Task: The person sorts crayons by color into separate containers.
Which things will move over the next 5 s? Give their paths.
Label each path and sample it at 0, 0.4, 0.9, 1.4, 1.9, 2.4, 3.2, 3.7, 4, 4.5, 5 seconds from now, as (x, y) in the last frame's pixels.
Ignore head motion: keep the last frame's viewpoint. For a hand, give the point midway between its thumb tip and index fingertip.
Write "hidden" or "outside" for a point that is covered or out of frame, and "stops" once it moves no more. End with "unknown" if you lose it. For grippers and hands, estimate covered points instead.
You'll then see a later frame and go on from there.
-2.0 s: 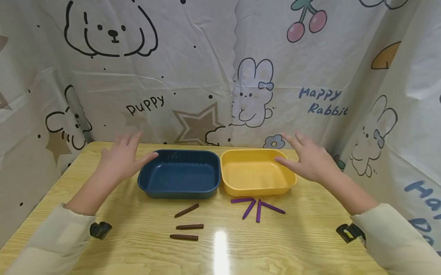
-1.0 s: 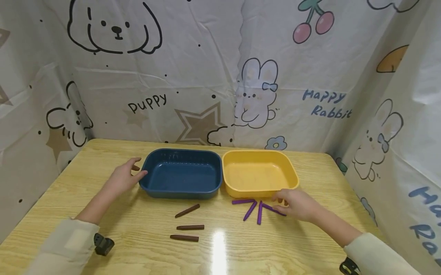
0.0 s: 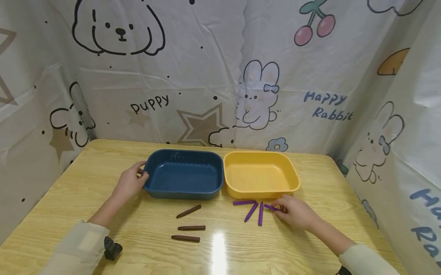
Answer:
purple crayon: (273, 209) (273, 205) (258, 194) (239, 183) (226, 176) (213, 174) (195, 174) (188, 174) (188, 188) stops
right hand: (271, 208) (268, 205) (257, 195) (238, 185) (225, 177) (212, 176) (196, 175) (189, 174) (185, 175) (194, 171) (205, 173)

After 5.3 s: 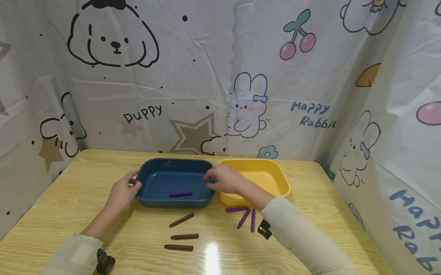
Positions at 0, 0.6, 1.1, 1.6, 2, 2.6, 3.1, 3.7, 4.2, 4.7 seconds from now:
purple crayon: (253, 221) (253, 221) (253, 221) (253, 221) (253, 221) (254, 223) (254, 222) (249, 218) (238, 207) (223, 194)
right hand: (205, 183) (220, 193) (233, 206) (246, 216) (252, 216) (252, 216) (254, 219) (249, 218) (240, 208) (225, 195)

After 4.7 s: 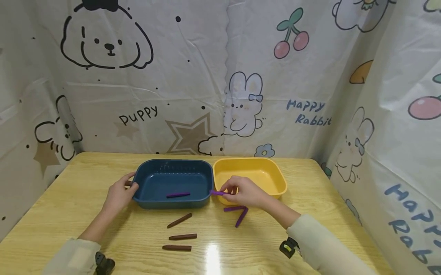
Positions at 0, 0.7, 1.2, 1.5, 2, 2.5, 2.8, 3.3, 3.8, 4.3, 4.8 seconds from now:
purple crayon: (220, 193) (203, 183) (195, 178) (190, 178) (183, 176) (178, 178) (181, 191) stops
right hand: (222, 194) (205, 184) (197, 179) (192, 178) (185, 177) (181, 178) (181, 177) (189, 177) (197, 179) (205, 185) (215, 192)

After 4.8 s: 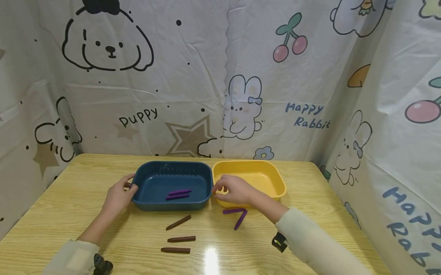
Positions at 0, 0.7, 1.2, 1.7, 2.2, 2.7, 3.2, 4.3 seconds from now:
right hand: (214, 194) (230, 210) (240, 215) (240, 216) (240, 218) (239, 220) (240, 218) (238, 215)

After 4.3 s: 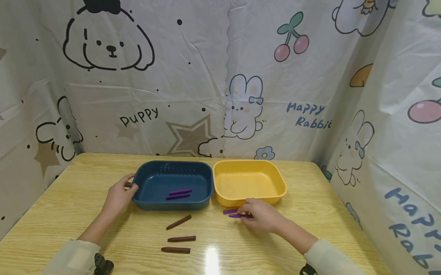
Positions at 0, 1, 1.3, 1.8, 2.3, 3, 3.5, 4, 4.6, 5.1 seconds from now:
purple crayon: (239, 216) (226, 202) (220, 198) (210, 188) (201, 180) (188, 174) (181, 177) (181, 179) (178, 177) (178, 177)
right hand: (239, 215) (225, 203) (219, 199) (210, 189) (203, 181) (190, 175) (184, 177) (183, 178) (190, 177) (195, 178)

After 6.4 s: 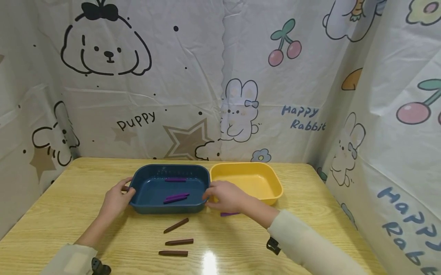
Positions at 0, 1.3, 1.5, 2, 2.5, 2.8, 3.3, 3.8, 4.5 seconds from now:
right hand: (205, 201) (237, 212) (240, 212) (239, 214) (236, 215) stops

